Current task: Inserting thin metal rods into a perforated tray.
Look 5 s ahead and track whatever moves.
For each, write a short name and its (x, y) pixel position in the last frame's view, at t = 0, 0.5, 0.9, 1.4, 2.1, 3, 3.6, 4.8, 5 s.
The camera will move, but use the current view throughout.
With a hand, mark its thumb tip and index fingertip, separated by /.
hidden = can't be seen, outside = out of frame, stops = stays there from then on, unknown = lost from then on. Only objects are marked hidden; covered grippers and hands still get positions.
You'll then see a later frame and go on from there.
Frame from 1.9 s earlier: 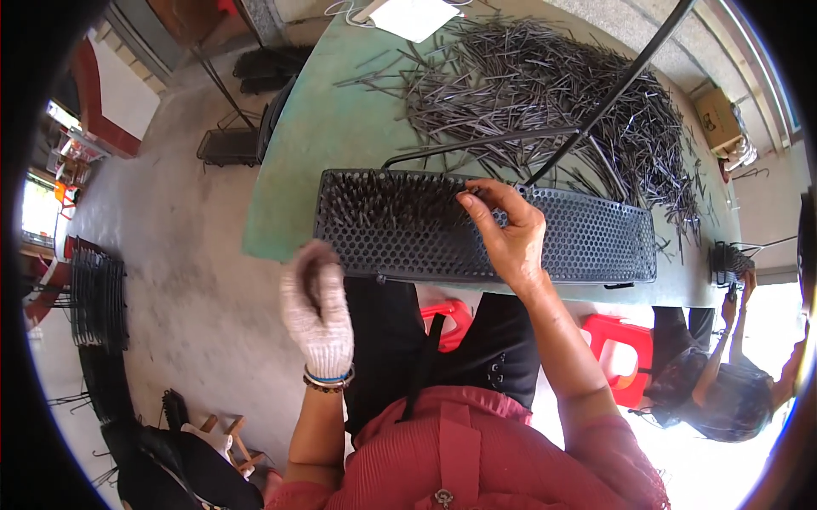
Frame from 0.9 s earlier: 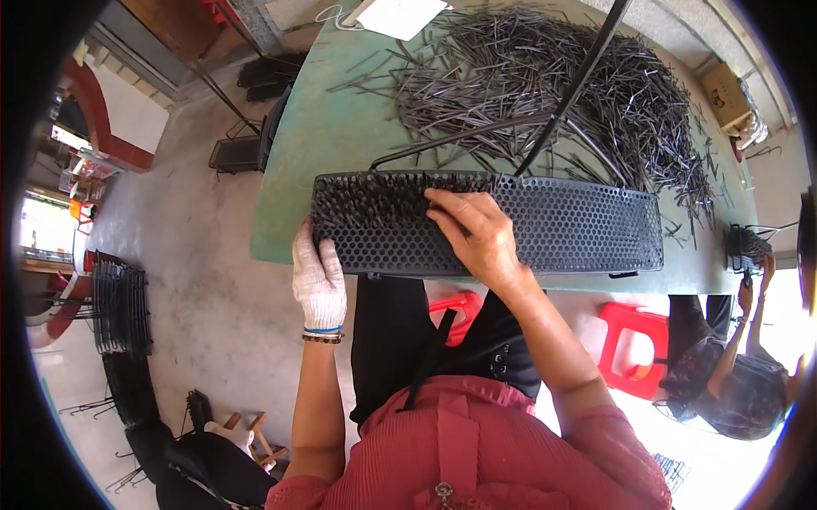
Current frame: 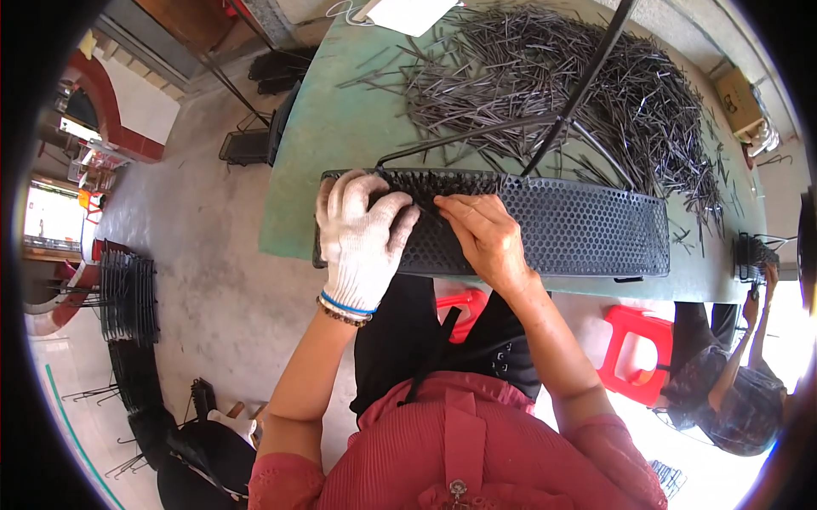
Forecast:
left hand: (413, 214)/(403, 199) (423, 201)/(420, 191) (448, 290)/(450, 268) (447, 284)/(452, 257) (451, 282)/(451, 256) (444, 286)/(449, 260) (423, 105)/(420, 48) (527, 66)/(527, 37) (505, 110)/(518, 74)
right hand: (449, 217)/(443, 201) (447, 218)/(443, 198) (444, 218)/(437, 199) (449, 218)/(443, 199) (443, 215)/(451, 210) (449, 222)/(456, 212) (472, 331)/(475, 323) (475, 353)/(484, 339) (487, 335)/(495, 325)

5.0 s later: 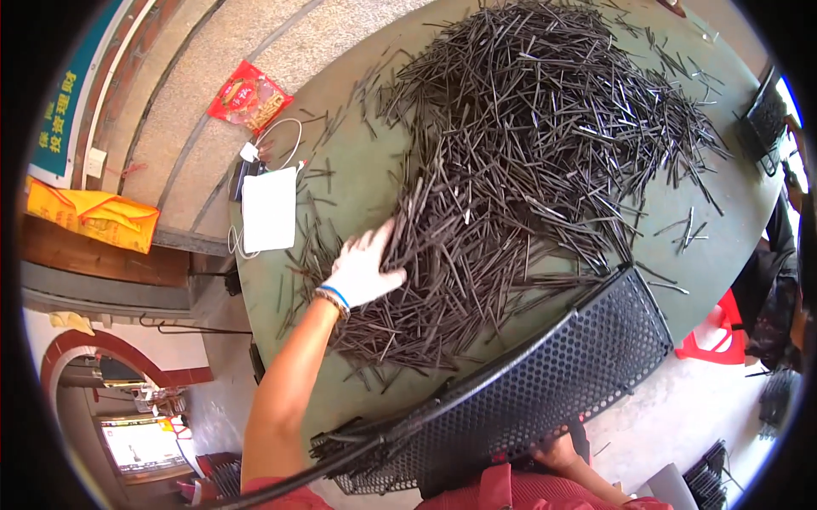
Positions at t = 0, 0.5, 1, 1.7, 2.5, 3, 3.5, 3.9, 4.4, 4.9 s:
bundle of thin dark metal rods: hidden hidden hidden hidden (345, 217) (344, 218) (316, 205) (334, 214) (339, 232) (354, 218)
left hand: (401, 277)/(387, 220) (429, 267)/(395, 242) (380, 269)/(353, 253) (416, 279)/(382, 255) (361, 208)/(350, 206) (333, 188)/(344, 195) (343, 194)/(326, 193) (364, 214)/(351, 206) (338, 208)/(345, 211) (378, 219)/(357, 212)
right hand: (525, 448)/(530, 434) (521, 437)/(526, 432) (523, 432)/(527, 427) (521, 431)/(523, 422) (526, 435)/(525, 415) stops

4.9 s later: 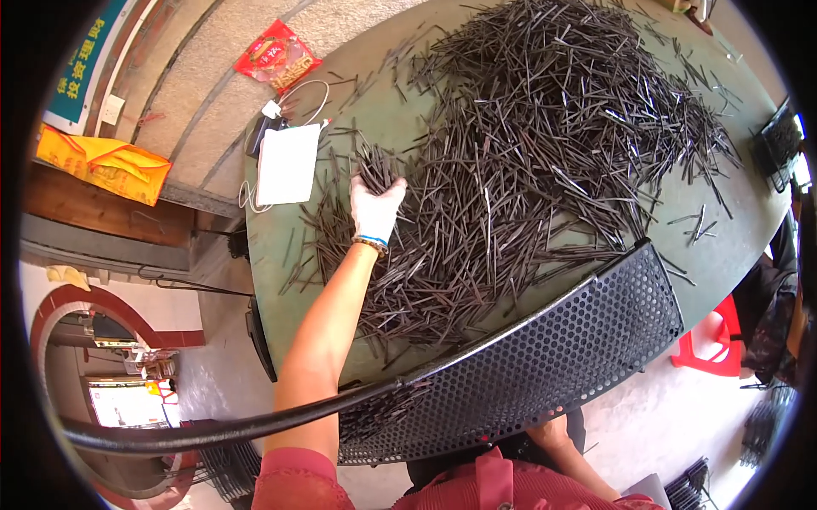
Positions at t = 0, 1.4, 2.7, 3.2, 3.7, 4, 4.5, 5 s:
bundle of thin dark metal rods: (377, 175) (279, 287) (408, 507) (430, 486) (433, 474) stops
left hand: (400, 179)/(380, 170) (301, 289)/(291, 258) outside/(433, 496) (442, 506)/(456, 477) (441, 477)/(452, 459) (439, 474)/(456, 456) (438, 475)/(453, 465) (439, 475)/(450, 465)
right hand: (523, 416)/(525, 393) (512, 418)/(514, 413) (367, 451)/(380, 452) (396, 420)/(390, 409) (401, 393)/(390, 381) (399, 399)/(387, 391) (399, 390)/(388, 380) (399, 390)/(386, 382)

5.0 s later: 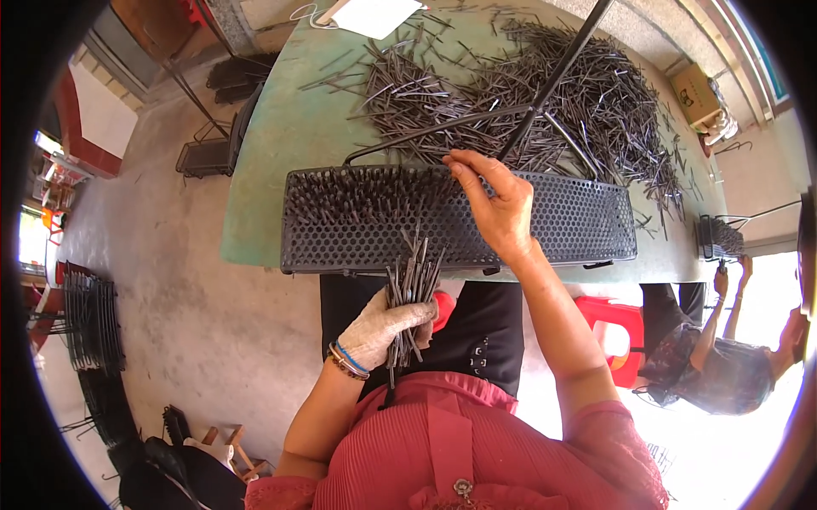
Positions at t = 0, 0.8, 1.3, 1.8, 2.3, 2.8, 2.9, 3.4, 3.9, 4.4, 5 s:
bundle of thin dark metal rods: (411, 303) (412, 301) (419, 308) (415, 303) (204, 213) (210, 208) (195, 209) (267, 265) (293, 285) (328, 319) (321, 312)
few thin dark metal rods: hidden hidden (452, 224) (463, 182) (454, 192) hidden hidden hidden hidden hidden hidden
left hand: (427, 307)/(435, 304) (432, 316)/(435, 312) (440, 325)/(447, 309) (438, 311)/(445, 301) (223, 194)/(191, 187) (214, 185)/(217, 190) (191, 183)/(198, 188) (256, 236)/(266, 220) (287, 265)/(291, 249) (338, 316)/(342, 299) (332, 312)/(339, 295)
right hand: (457, 168)/(455, 152) (446, 196)/(449, 180) (472, 192)/(465, 195) (474, 179)/(471, 173) (466, 190)/(463, 181) (450, 206)/(446, 184) (448, 206)/(442, 180) (432, 251)/(427, 214) (401, 289)/(395, 277) (294, 208)/(286, 190) (289, 209)/(276, 191)

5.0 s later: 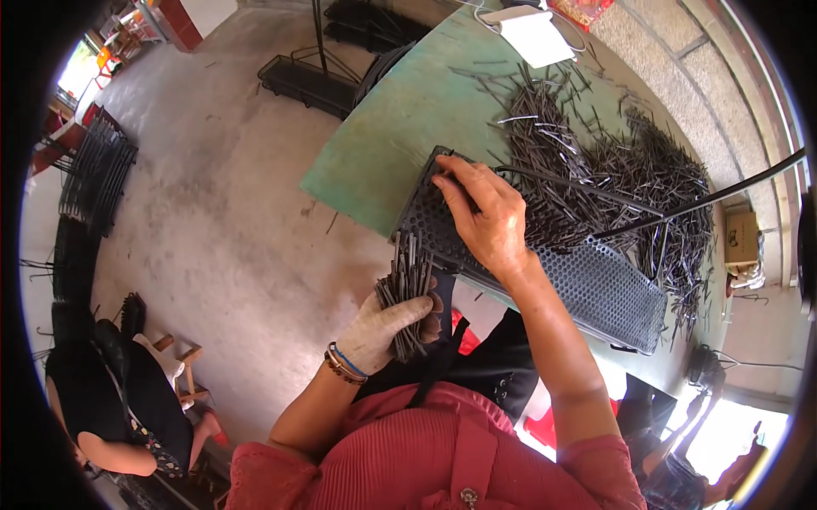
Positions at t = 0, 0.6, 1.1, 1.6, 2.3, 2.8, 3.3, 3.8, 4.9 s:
bundle of thin dark metal rods: (407, 293) (407, 295) (408, 292) (424, 291) (420, 296) (417, 298) (417, 298) (419, 296) (422, 290)
few thin dark metal rods: hidden hidden hidden (451, 239) (461, 196) (454, 196) (450, 198) hidden hidden
left hand: (425, 300)/(429, 284) (424, 301)/(431, 288) (426, 303)/(432, 294) (446, 307)/(450, 290) (438, 310)/(443, 293) (437, 310)/(443, 295) (437, 309)/(443, 291) (440, 308)/(447, 292) (441, 299)/(447, 290)
right hand: (441, 183)/(444, 160) (431, 190)/(432, 175) (432, 203)/(435, 188) (461, 209)/(455, 210) (479, 191)/(484, 177) (468, 197)/(472, 186) (463, 198)/(466, 188) (452, 191)/(458, 182) (475, 188)/(474, 174)

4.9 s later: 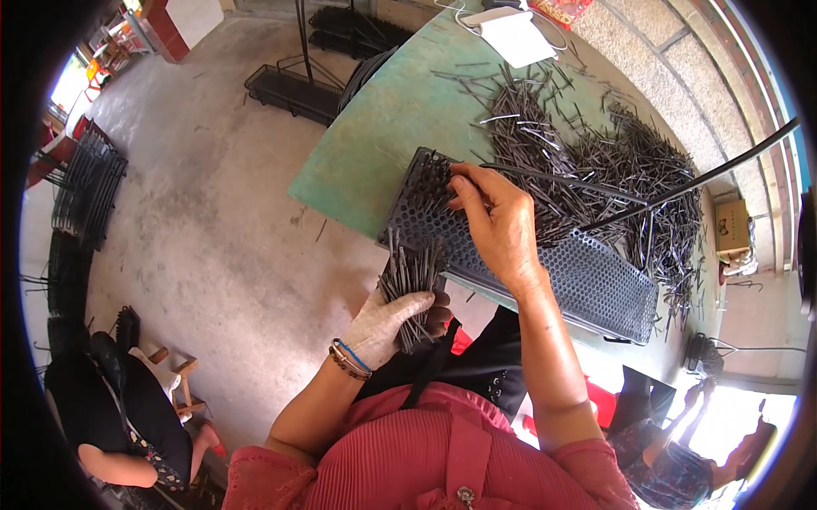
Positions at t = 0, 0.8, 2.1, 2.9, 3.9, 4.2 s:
bundle of thin dark metal rods: (411, 288) (434, 296) (425, 290) (432, 296) stops
left hand: (430, 297)/(436, 288) (452, 307)/(457, 308) (440, 300)/(449, 295) (450, 306)/(458, 300) (444, 303)/(452, 300) (442, 303)/(453, 301)
right hand: (459, 185)/(457, 171) (470, 199)/(460, 200) (476, 218)/(479, 197) (473, 244)/(466, 243) (472, 212)/(480, 188) (475, 222)/(472, 202)

